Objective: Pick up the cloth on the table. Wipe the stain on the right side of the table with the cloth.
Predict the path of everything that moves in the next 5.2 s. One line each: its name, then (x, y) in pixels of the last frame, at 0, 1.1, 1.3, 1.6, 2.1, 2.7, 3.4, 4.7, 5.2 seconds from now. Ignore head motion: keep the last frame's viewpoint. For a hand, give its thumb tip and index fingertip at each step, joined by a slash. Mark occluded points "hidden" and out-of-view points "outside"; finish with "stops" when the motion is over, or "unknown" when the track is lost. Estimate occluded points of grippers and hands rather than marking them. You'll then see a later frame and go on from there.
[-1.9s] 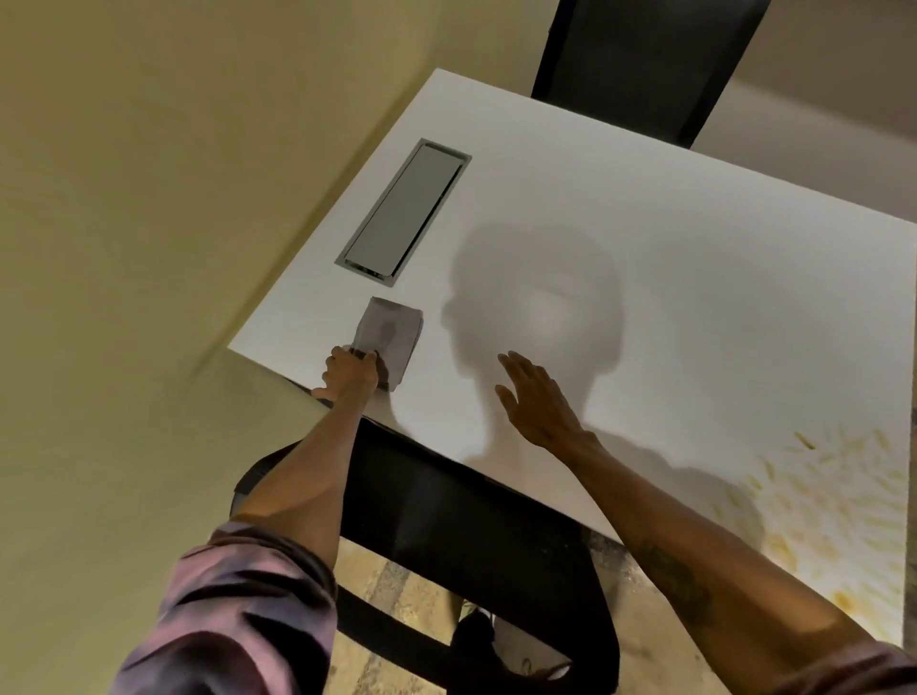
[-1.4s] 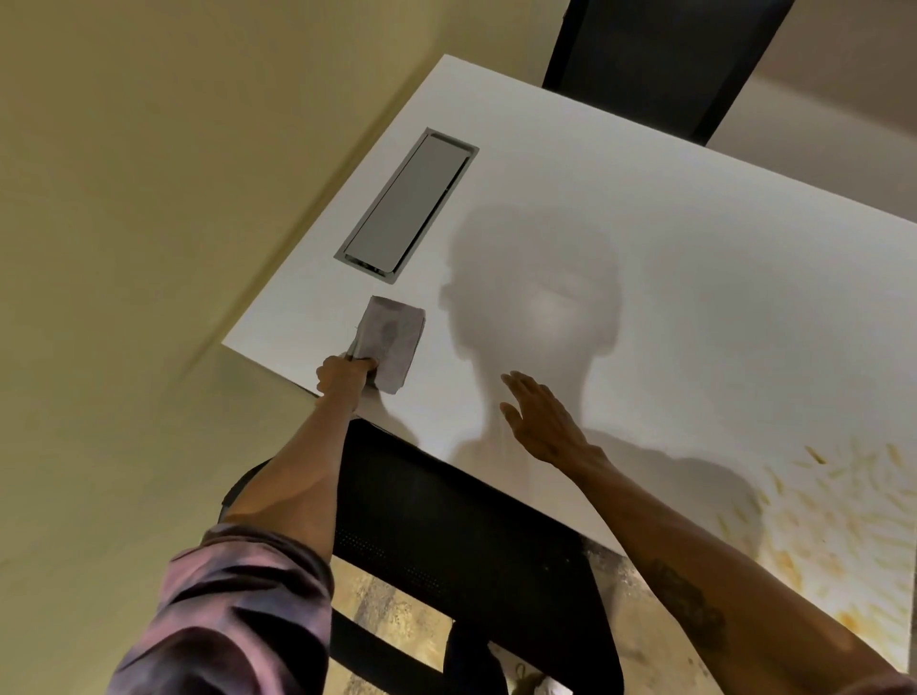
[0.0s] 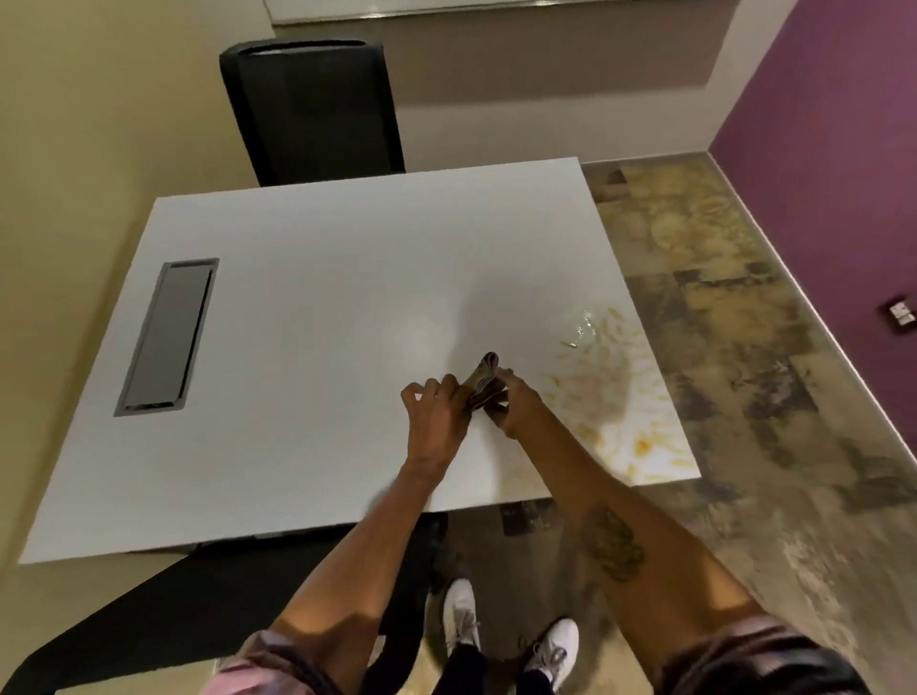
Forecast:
folded grey cloth: (483, 384) (664, 438) (661, 438) (658, 442) (658, 441) (660, 440) (659, 437) (614, 315) (626, 361)
left hand: (455, 414)/(463, 406) (523, 402)/(527, 399) (519, 390)/(505, 377) (513, 378)/(493, 358) (501, 380)/(488, 359) stops
right hand: (494, 377)/(495, 386) (656, 427)/(685, 427) (649, 426)/(678, 428) (648, 419)/(668, 431) (657, 423)/(676, 434) (649, 427)/(687, 421) (654, 420)/(685, 415) (598, 306)/(597, 285) (602, 362)/(599, 338)

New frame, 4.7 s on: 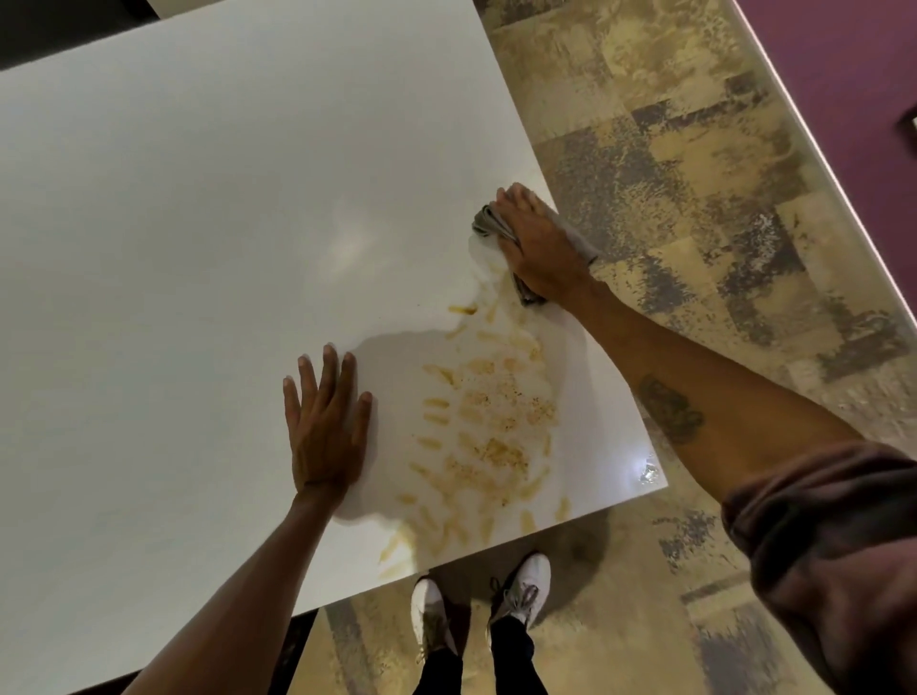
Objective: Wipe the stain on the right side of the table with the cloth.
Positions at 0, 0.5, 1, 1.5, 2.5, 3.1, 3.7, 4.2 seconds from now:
folded grey cloth: (532, 249) (551, 337) (604, 453) (544, 479) (491, 258) (471, 343) (477, 480) (452, 483)
left hand: (361, 396)/(342, 360) (362, 396)/(344, 362) (362, 430)/(343, 382) (363, 444)/(338, 395) (368, 441)/(341, 391) (369, 441)/(342, 398) (358, 462)/(341, 409) (333, 454)/(300, 414)
right hand: (504, 236)/(501, 196) (516, 342)/(507, 300) (570, 452)/(560, 415) (528, 455)/(562, 427) (483, 230)/(503, 208) (438, 341)/(427, 303) (443, 484)/(432, 443) (433, 460)/(458, 433)

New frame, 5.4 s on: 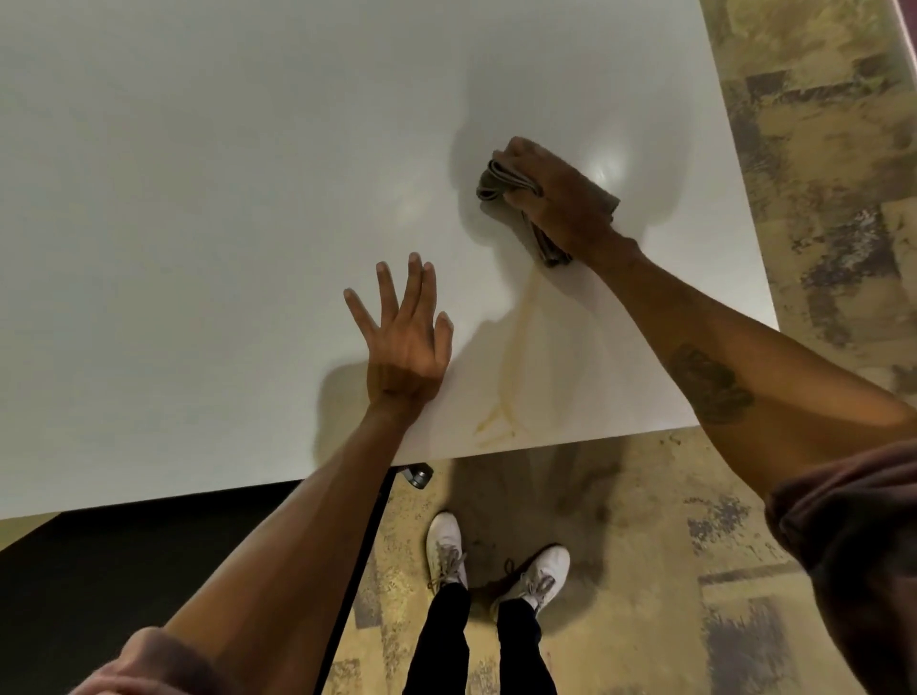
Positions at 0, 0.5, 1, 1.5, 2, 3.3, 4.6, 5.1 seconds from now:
folded grey cloth: (546, 205) (522, 330) (503, 423) (501, 459) (504, 451) (746, 421) (828, 368) (799, 300)
left hand: (440, 316)/(422, 271) (430, 316)/(423, 271) (427, 316)/(423, 272) (430, 313)/(434, 275) (444, 315)/(433, 271) (457, 318)/(431, 278) (446, 303)/(407, 276) (465, 302)/(415, 270)
right hand: (511, 195)/(501, 162) (484, 332)/(470, 292) (468, 439)/(451, 397) (472, 488)/(447, 470) (474, 469)/(453, 468) (712, 441)/(684, 424) (853, 350)/(856, 355) (831, 284)/(801, 266)

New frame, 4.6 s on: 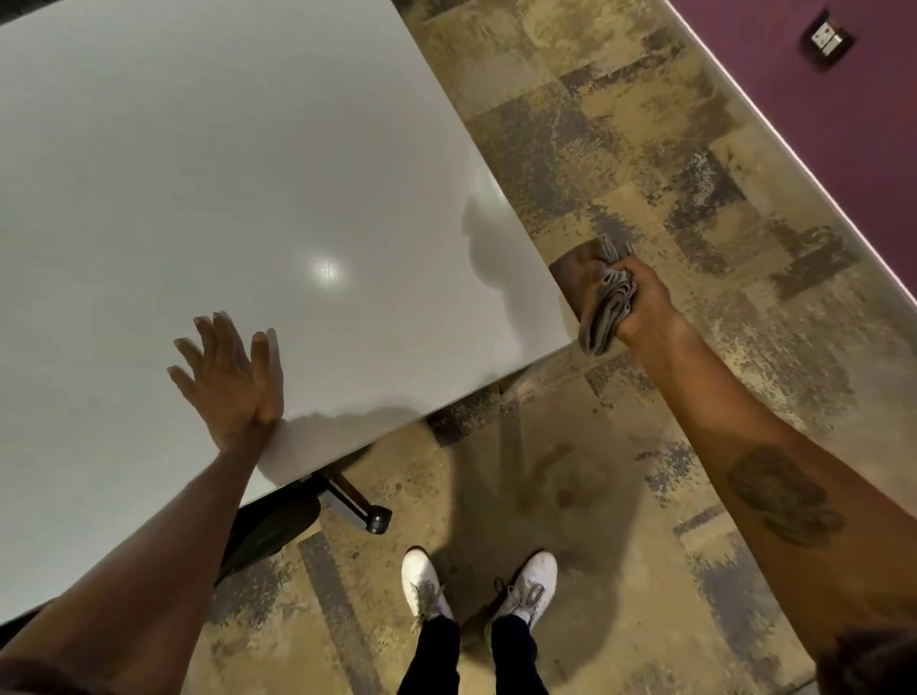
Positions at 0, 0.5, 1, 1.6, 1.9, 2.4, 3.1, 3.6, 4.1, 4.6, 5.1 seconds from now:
folded grey cloth: (596, 291) (561, 242) (515, 177) (421, 105) (369, 114) (284, 194) (248, 318) (255, 402) (307, 472) (551, 330) (505, 278)
left hand: (253, 339)/(220, 327) (259, 333)/(221, 319) (270, 335)/(238, 308) (267, 338)/(232, 310) (259, 337)/(231, 312) (247, 342)/(221, 312) (223, 384)/(191, 328) (205, 372)/(176, 343) (204, 369)/(184, 342) stops
right hand: (611, 269)/(604, 272) (576, 221)/(552, 215) (527, 158)/(521, 148) (421, 92)/(430, 64) (365, 100)/(356, 84) (272, 184)/(260, 163) (235, 305)/(216, 300) (239, 387)/(225, 394) (287, 461)/(282, 458) (561, 301)/(568, 274) (513, 257)/(529, 228)

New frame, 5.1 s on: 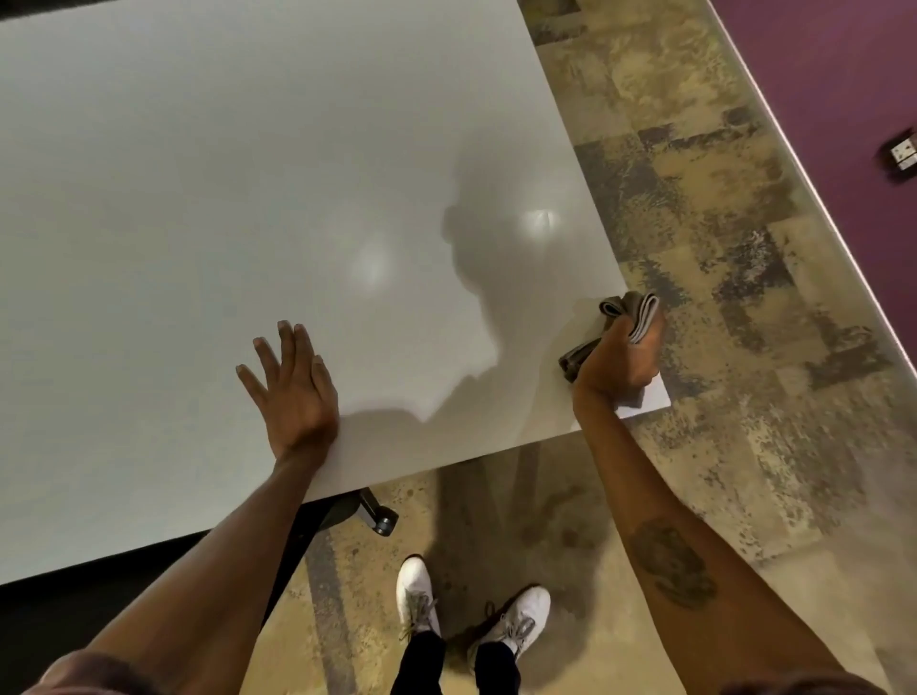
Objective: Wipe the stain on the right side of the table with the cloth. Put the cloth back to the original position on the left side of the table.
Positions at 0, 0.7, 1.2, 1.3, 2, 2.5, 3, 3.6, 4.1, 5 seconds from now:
folded grey cloth: (612, 340) (551, 211) (470, 284) (466, 303) (429, 409) (397, 485) (371, 461) (141, 412) outside outside
left hand: (312, 362)/(293, 333) (313, 363)/(293, 331) (311, 363)/(292, 334) (310, 362)/(292, 334) (308, 372)/(296, 335) (310, 412)/(313, 385) (283, 412)/(290, 425) (154, 449)/(127, 430) outside outside
right hand: (626, 323)/(646, 299) (555, 202)/(545, 191) (468, 271)/(456, 255) (461, 291)/(449, 273) (424, 395)/(419, 369) (398, 472)/(384, 448) (359, 429)/(370, 430) (112, 380)/(167, 355) outside outside

